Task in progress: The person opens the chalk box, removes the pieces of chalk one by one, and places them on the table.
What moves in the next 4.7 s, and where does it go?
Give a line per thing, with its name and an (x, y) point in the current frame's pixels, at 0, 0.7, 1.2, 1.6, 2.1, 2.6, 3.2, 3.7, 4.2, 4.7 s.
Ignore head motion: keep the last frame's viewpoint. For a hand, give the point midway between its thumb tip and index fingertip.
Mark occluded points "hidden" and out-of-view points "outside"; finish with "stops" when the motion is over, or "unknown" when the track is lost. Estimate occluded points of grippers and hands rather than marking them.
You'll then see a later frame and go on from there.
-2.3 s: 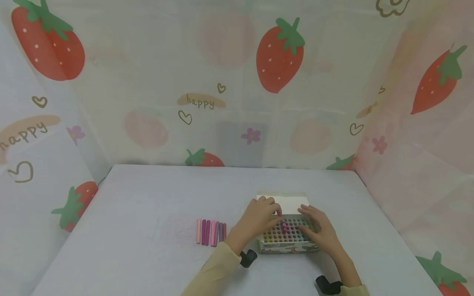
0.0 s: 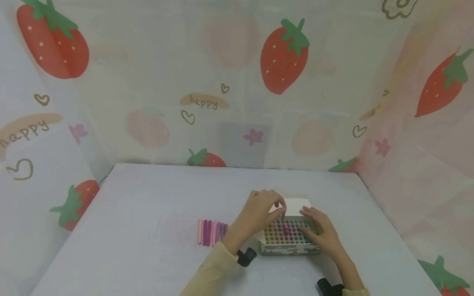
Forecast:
purple chalk stick: (283, 215) (267, 209) (252, 203) (235, 203) (215, 209) (201, 221) (196, 231) stops
left hand: (278, 204) (261, 197) (247, 194) (231, 193) (214, 198) (202, 207) (197, 212) (197, 213) (199, 210) (212, 203)

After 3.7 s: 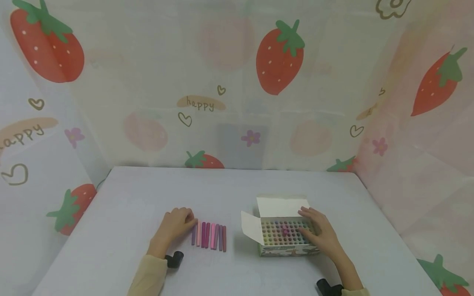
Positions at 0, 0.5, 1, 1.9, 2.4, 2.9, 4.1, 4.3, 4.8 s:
left hand: (195, 216) (197, 213) (210, 205) (244, 199) (263, 207) (275, 213) (279, 222) stops

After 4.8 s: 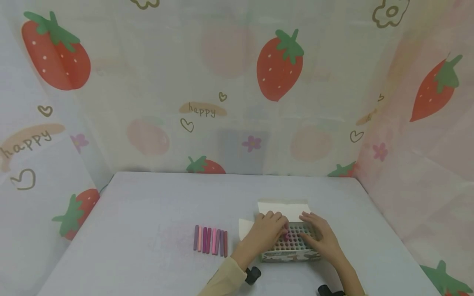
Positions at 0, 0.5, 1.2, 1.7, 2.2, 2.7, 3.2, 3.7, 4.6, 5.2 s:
mauve chalk stick: (287, 230) (286, 226) (273, 215) (258, 208) (240, 206) (219, 209) (204, 213) (192, 227) (190, 235) (192, 236)
left hand: (281, 222) (281, 216) (267, 206) (253, 198) (235, 196) (217, 199) (203, 205) (193, 213) (191, 217) (194, 218)

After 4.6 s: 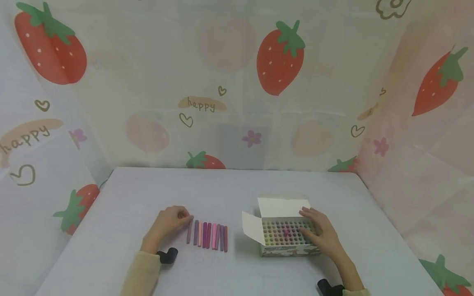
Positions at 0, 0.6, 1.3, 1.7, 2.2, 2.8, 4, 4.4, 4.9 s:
left hand: (191, 213) (193, 214) (209, 205) (223, 199) (239, 198) (256, 203) (276, 222) (280, 226) (280, 226)

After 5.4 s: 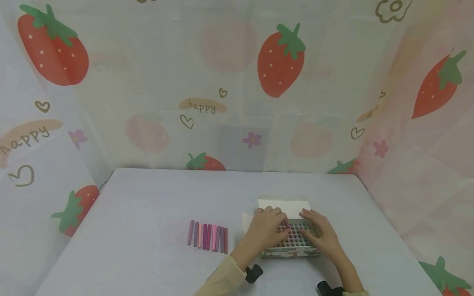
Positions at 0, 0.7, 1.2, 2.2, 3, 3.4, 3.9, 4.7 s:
magenta chalk stick: (288, 228) (279, 221) (265, 215) (234, 208) (205, 215) (189, 223) (186, 229) (186, 231)
left hand: (282, 222) (273, 211) (261, 206) (230, 199) (203, 203) (191, 209) (188, 214) (189, 217)

